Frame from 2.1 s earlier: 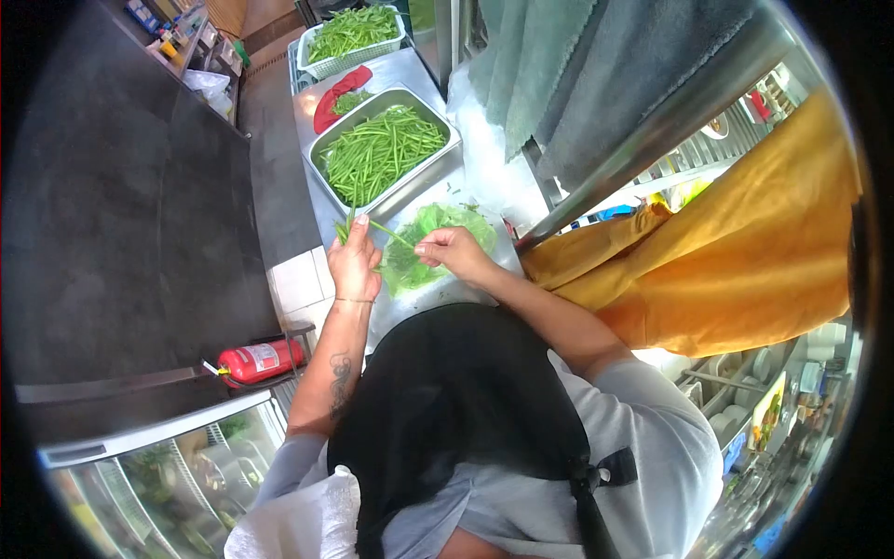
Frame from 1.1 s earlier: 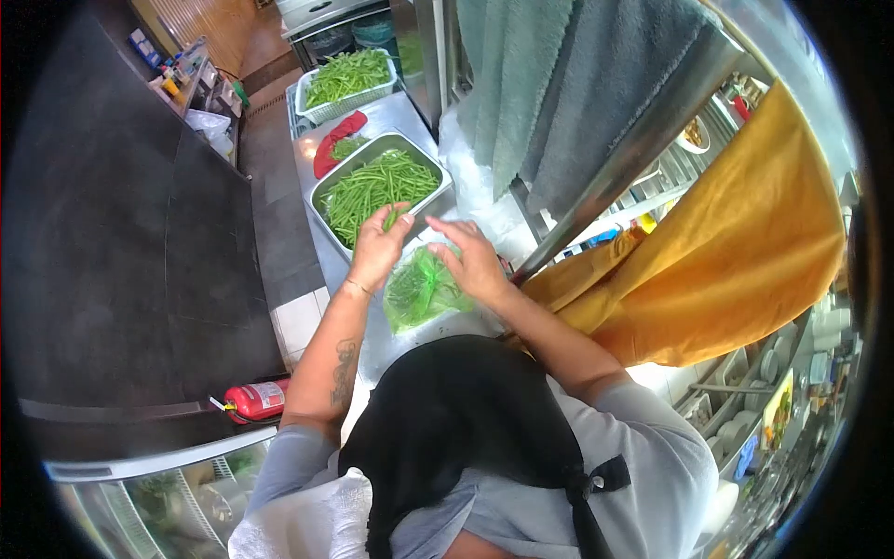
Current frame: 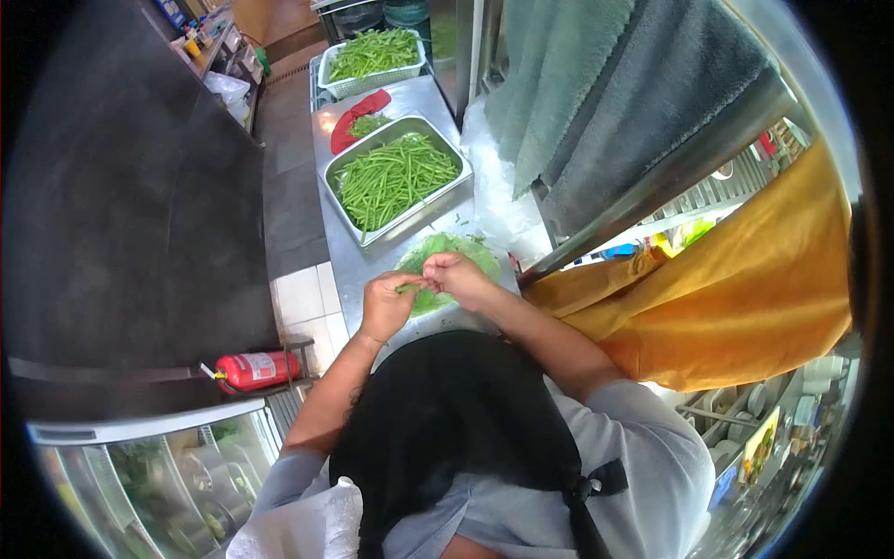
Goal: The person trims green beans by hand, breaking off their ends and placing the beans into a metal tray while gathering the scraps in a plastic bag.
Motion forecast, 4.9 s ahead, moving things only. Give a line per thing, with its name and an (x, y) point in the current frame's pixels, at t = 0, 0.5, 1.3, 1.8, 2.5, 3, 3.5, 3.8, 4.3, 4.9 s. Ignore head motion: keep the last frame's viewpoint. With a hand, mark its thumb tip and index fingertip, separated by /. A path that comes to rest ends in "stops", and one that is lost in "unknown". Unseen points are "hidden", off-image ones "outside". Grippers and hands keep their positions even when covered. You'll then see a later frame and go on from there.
bunch of green beans: (411, 286) (359, 325) (332, 285) (350, 187) (416, 270) (418, 271) (411, 257) (410, 263) (408, 248) (412, 255)
left hand: (422, 280)/(421, 273) (380, 308)/(378, 310) (352, 270)/(354, 274) (368, 182)/(359, 163) (425, 266)/(417, 251) (417, 282)/(410, 277) (400, 263)/(404, 250) (402, 266)/(399, 266) (410, 259)/(412, 265) (411, 266)/(411, 271)
right hand: (422, 271)/(420, 272) (424, 207)/(430, 213) (386, 296)/(387, 298) (409, 286)/(423, 278) (424, 265)/(424, 261) (439, 246)/(439, 247) (424, 245)/(422, 246) (418, 252)/(412, 252) (423, 238)/(428, 232) (423, 240)/(430, 238)

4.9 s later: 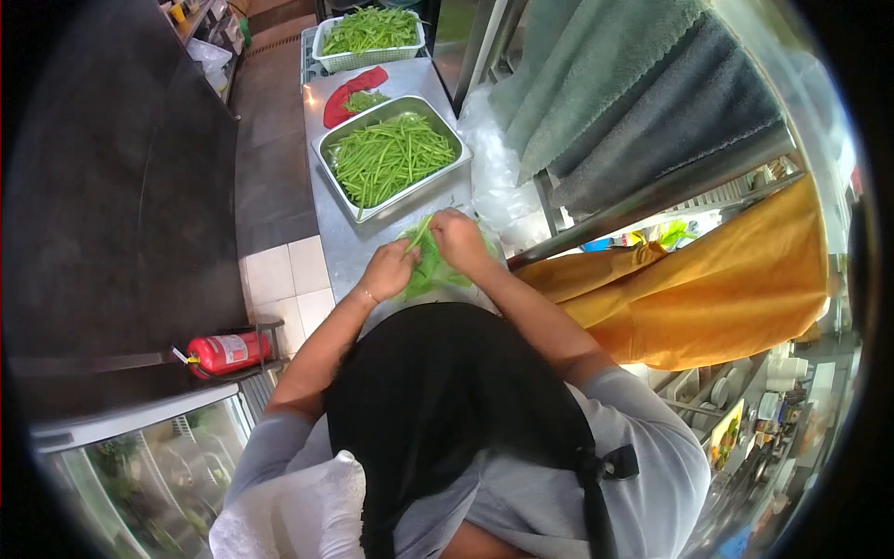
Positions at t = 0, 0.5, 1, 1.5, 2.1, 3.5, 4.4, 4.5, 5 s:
bunch of green beans: (416, 236) (387, 240) (411, 229) (416, 242) (384, 235) (397, 234) (376, 219) stops
left hand: (416, 247)/(413, 252) (396, 241)/(392, 243) (411, 228)/(406, 234) (418, 245)/(413, 247) (375, 217)/(386, 223) (399, 228)/(401, 234) (361, 201)/(376, 203) stops
right hand: (428, 221)/(435, 219) (450, 204)/(452, 209) (426, 225)/(427, 228) (421, 230)/(429, 232) (417, 250)/(412, 256) (439, 218)/(445, 208) (404, 250)/(402, 247) (392, 239)/(391, 237) (388, 241)/(384, 236)

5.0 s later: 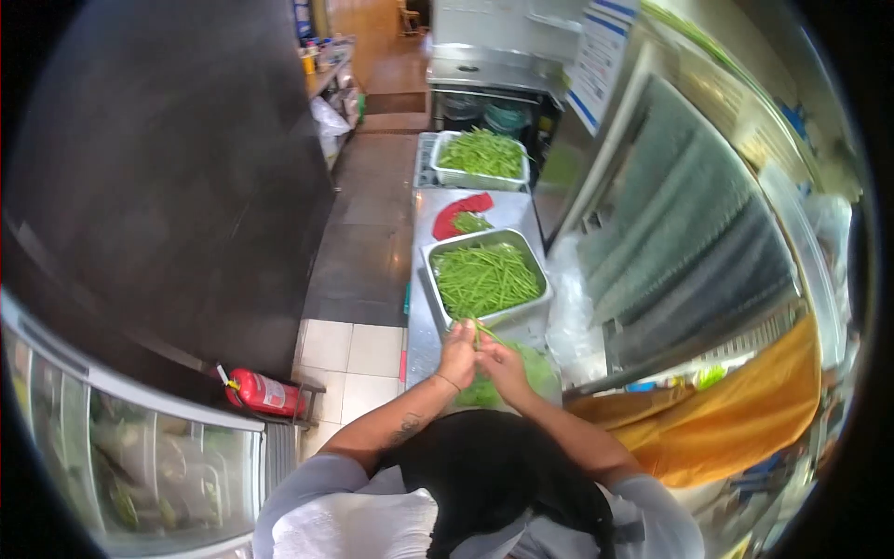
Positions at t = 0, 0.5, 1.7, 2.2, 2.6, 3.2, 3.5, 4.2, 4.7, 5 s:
green plastic bag: (503, 380) (503, 380) (515, 370) (498, 363) (496, 365) (501, 367) (510, 378) stops
bunch of green beans: hidden hidden hidden hidden hidden (521, 361) (498, 347) (492, 351) (477, 339) (487, 349)
left hand: (464, 317)/(477, 321) (466, 319)/(477, 323) (499, 386)/(499, 379) (471, 358)/(482, 339) (468, 366)/(480, 346) (476, 357)/(479, 334) (513, 352)/(513, 351) (513, 348)/(508, 350) (498, 337)/(495, 340) (505, 350)/(502, 352)
right hand: (478, 353)/(475, 348) (475, 345)/(471, 352) (518, 388)/(516, 387) (491, 363)/(489, 344) (491, 372)/(494, 356) (517, 361)/(516, 364) (500, 366)/(497, 361) (510, 363)/(504, 357) (505, 370)/(504, 371) (513, 355)/(514, 352)

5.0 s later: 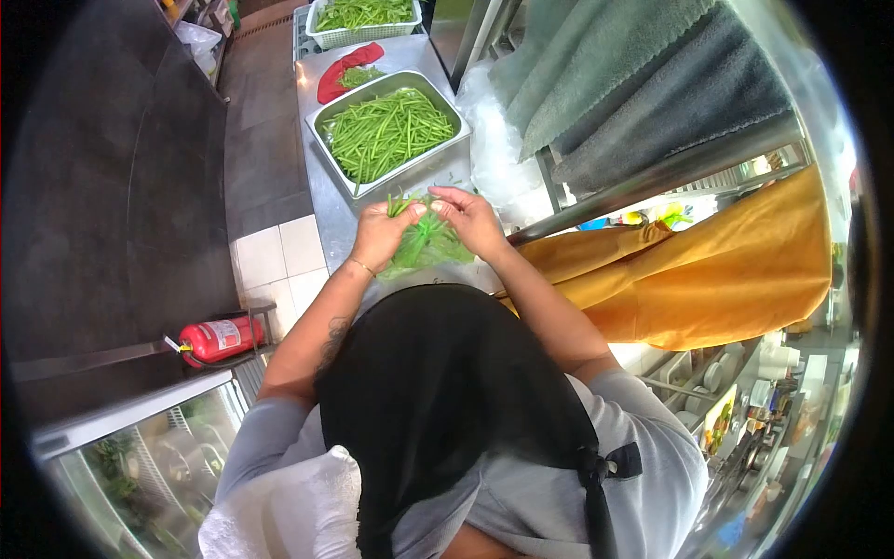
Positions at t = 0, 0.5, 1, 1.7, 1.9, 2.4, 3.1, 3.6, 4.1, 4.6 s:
bunch of green beans: (400, 207) (402, 183) (408, 165) (411, 204) (405, 216) (418, 212) (413, 229) (417, 227) (397, 219) (401, 222)
left hand: (421, 203)/(419, 206) (422, 179)/(416, 172) (430, 164)/(420, 167) (425, 202)/(429, 212) (422, 209)/(427, 220) (427, 218)/(423, 226) (427, 232)/(435, 239) (426, 237)/(429, 245) (409, 221)/(421, 201) (406, 225)/(417, 192)
right hand: (432, 206)/(434, 202) (433, 201)/(431, 202) (447, 163)/(448, 141) (437, 188)/(441, 187) (448, 188)/(452, 183) (424, 218)/(428, 213) (431, 219)/(429, 219) (428, 221)/(429, 219) (427, 199)/(420, 195) (418, 218)/(414, 221)

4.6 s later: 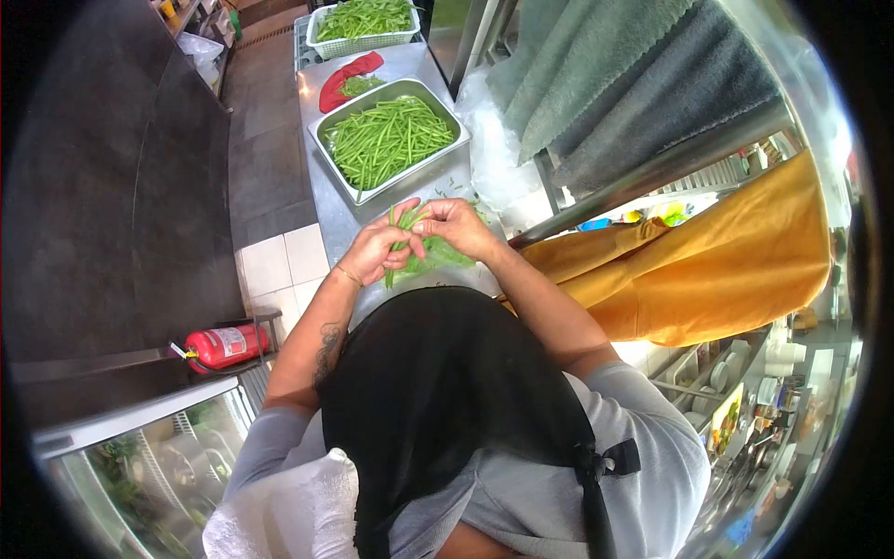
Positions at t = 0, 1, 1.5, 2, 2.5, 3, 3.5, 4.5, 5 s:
bunch of green beans: (402, 226) (406, 217) (380, 207) (380, 205) (380, 204) (390, 210) (376, 202) (366, 206) (376, 206)
left hand: (406, 229)/(417, 197) (412, 215)/(418, 224) (364, 177)/(374, 177) (368, 179)/(379, 178) (374, 184)/(384, 183) (386, 191)/(393, 189) (362, 186)/(365, 185) (352, 188)/(360, 184) (369, 190)/(376, 188)
right hand: (418, 223)/(415, 225) (419, 217)/(425, 214) (412, 218)/(409, 219) (429, 217)/(430, 209) (406, 225)/(406, 222) (442, 225)/(433, 217) (420, 209)/(410, 222) (409, 218)/(403, 221) (426, 232)/(433, 226)

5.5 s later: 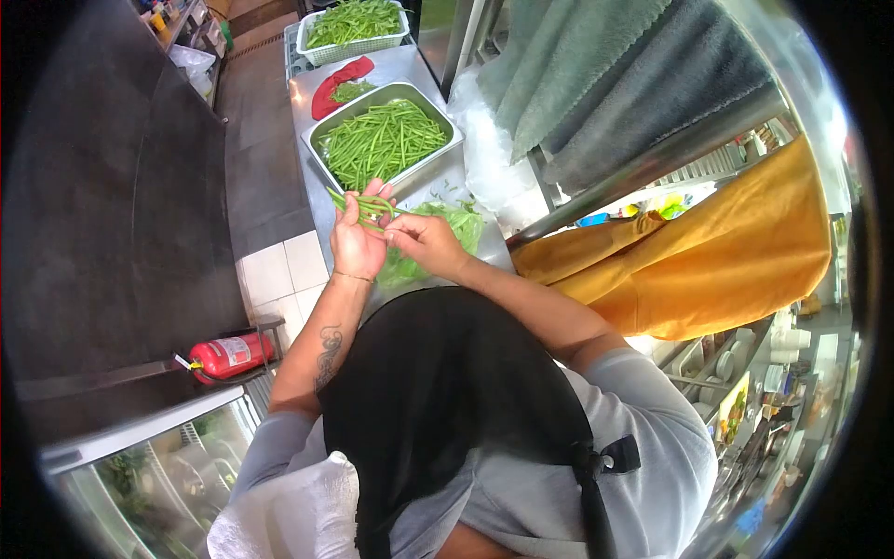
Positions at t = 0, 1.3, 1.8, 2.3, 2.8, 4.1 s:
green plastic bag: (430, 242) (419, 234) stops
left hand: (346, 192)/(358, 189) (388, 238)/(396, 229) (391, 235)/(394, 216) (415, 247)/(413, 244) (420, 252)/(425, 244) (421, 244)/(418, 242)
right hand: (388, 235)/(387, 231) (444, 231)/(439, 223) (445, 235)/(447, 223) (438, 230)/(433, 227) (451, 237)/(447, 230) (421, 227)/(420, 227)

